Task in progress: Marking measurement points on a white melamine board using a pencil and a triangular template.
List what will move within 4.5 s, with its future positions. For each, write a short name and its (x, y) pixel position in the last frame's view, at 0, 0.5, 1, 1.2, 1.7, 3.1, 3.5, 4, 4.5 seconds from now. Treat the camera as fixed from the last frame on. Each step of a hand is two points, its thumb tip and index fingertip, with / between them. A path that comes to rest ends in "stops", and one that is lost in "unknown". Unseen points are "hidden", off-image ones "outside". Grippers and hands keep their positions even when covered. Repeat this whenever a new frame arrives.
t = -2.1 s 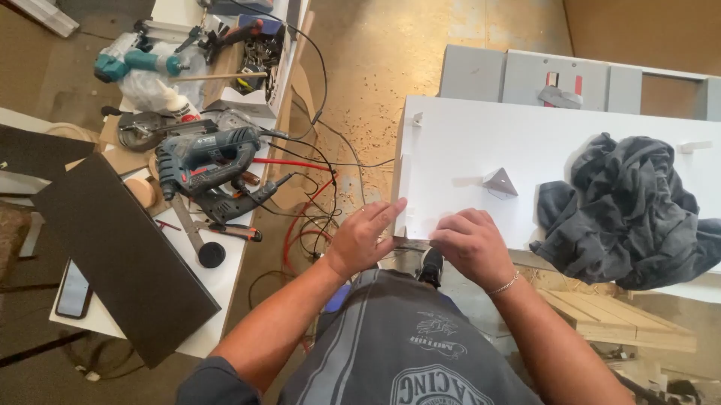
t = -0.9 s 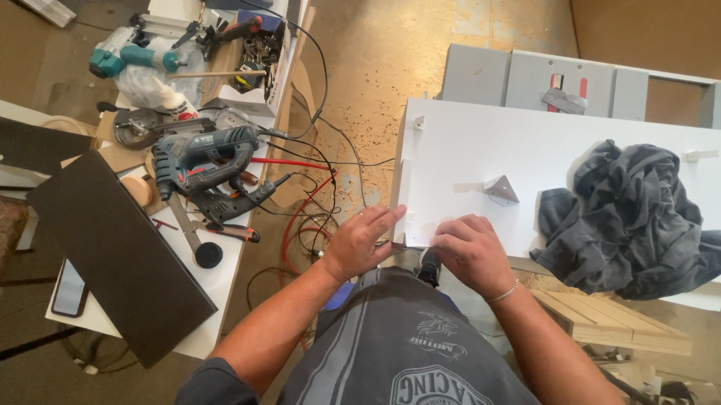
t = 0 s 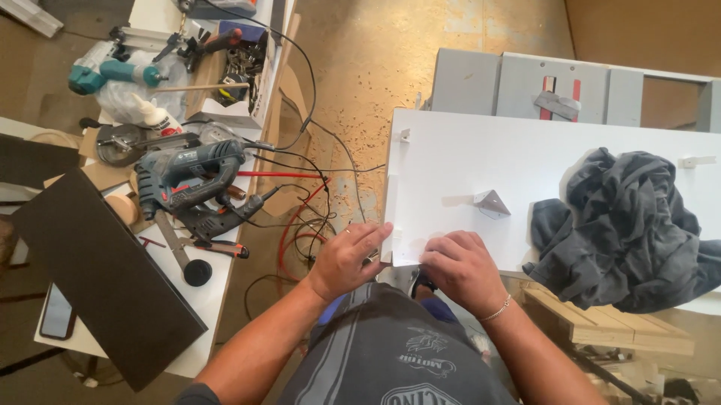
left hand: (390, 258)/(393, 226) (389, 257)/(392, 229) (389, 256)/(392, 228) (388, 256)/(391, 227) (389, 257)/(390, 228) (380, 263)/(385, 231) (381, 262)/(386, 230) (379, 261)/(389, 228) (374, 261)/(386, 231)

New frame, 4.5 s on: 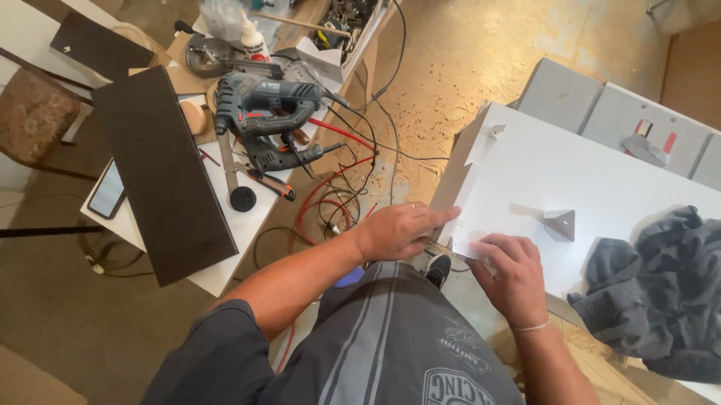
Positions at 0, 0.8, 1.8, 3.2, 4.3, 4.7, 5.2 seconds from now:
left hand: (428, 240)/(452, 214) (432, 235)/(458, 211) (437, 235)/(462, 212) (453, 241)/(464, 212) stops

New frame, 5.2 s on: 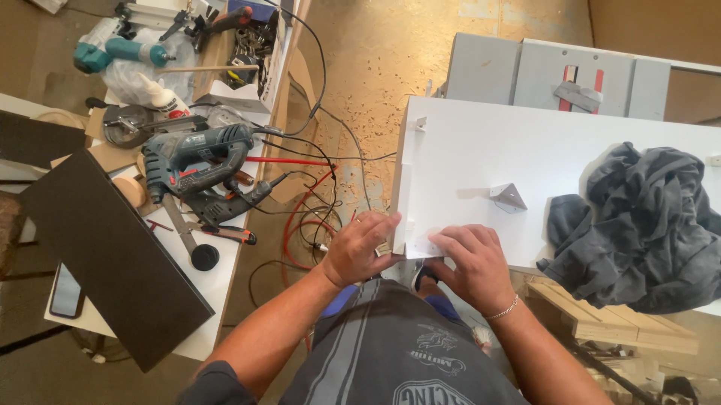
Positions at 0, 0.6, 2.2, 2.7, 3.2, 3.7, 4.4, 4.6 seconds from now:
red and black pencil: (353, 216) hidden (346, 221) (347, 224) (367, 342) (482, 216) (477, 210) (473, 210)
left hand: (405, 252)/(402, 216) (319, 251)/(320, 240) unknown
right hand: (430, 258)/(432, 240) (443, 271)/(457, 235) (343, 228)/(351, 223) (349, 228)/(351, 229) (379, 351)/(391, 356) (463, 233)/(455, 226) (457, 221)/(451, 222) (455, 223)/(450, 224)

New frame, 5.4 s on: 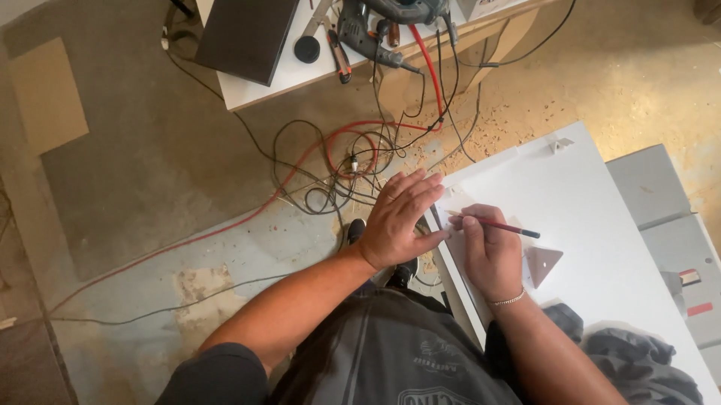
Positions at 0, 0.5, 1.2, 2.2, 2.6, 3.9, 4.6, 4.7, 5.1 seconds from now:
red and black pencil: (493, 224) (465, 234) (465, 233) (481, 229) (478, 228) (473, 230) (509, 242) (513, 249) (493, 226)
left hand: (454, 232)/(445, 188) (453, 235)/(427, 178) (426, 207)/(435, 185) (450, 245)/(427, 171) stops
right hand: (471, 216)/(462, 214) (456, 219)/(451, 216) (442, 227)/(447, 223) (464, 224)/(457, 218) (460, 225)/(453, 219) (454, 226)/(451, 223) (495, 229)/(476, 209) (495, 230)/(471, 222) (464, 221)/(463, 224)

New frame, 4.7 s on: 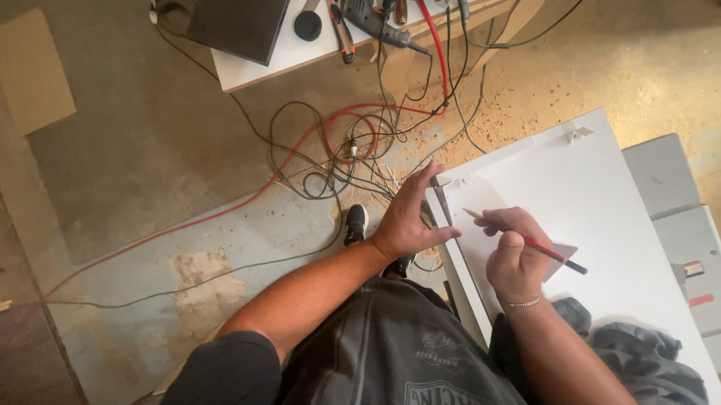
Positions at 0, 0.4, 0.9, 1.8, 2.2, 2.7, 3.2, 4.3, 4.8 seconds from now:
red and black pencil: (527, 242) (504, 217) (501, 217) (498, 218) (498, 218) (497, 221) (496, 222) (489, 204) (484, 201)
left hand: (459, 233)/(434, 161) (461, 232)/(432, 160) (449, 218)/(431, 158) (458, 228)/(433, 160) stops
right hand: (509, 222)/(483, 213) (474, 212)/(472, 214) (473, 209)/(471, 214) (469, 209)/(470, 215) (468, 210)/(470, 217) (466, 211)/(470, 218) (466, 211)/(470, 220) (462, 199)/(463, 198) (464, 197)/(468, 198)

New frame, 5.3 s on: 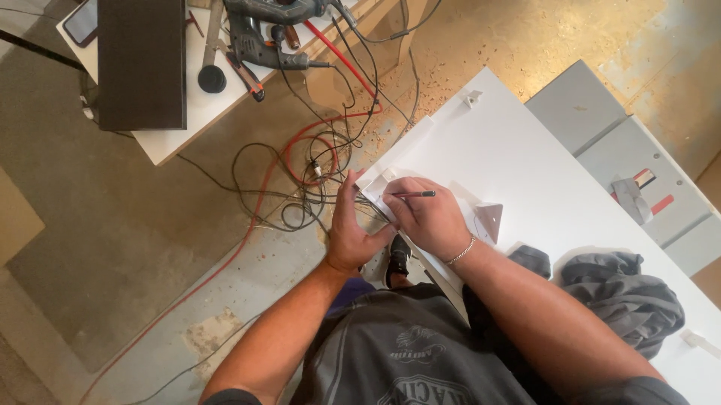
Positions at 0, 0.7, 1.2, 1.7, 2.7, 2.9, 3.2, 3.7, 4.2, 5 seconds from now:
red and black pencil: (408, 195) (419, 192) (419, 193) (419, 194) (396, 198) (389, 213) (425, 288) (597, 360) outside outside
triangular metal corner template: (489, 219) (489, 219) (489, 219) (489, 219) (489, 219) (489, 219) (489, 219) (489, 219) (481, 228) outside
left hand: (400, 223)/(349, 172) (399, 223)/(349, 172) (392, 223)/(348, 172) (384, 217)/(348, 172) (378, 224)/(349, 172) (367, 225)/(347, 172) (329, 206)/(333, 194) (368, 289)/(372, 290) (468, 222)/(486, 218) outside
right hand: (387, 196)/(390, 196) (391, 196)/(393, 197) (397, 200)/(399, 208) (394, 201)/(398, 209) (397, 208)/(394, 205) (389, 229)/(396, 224) (421, 287)/(435, 288) (571, 374)/(603, 362) outside outside

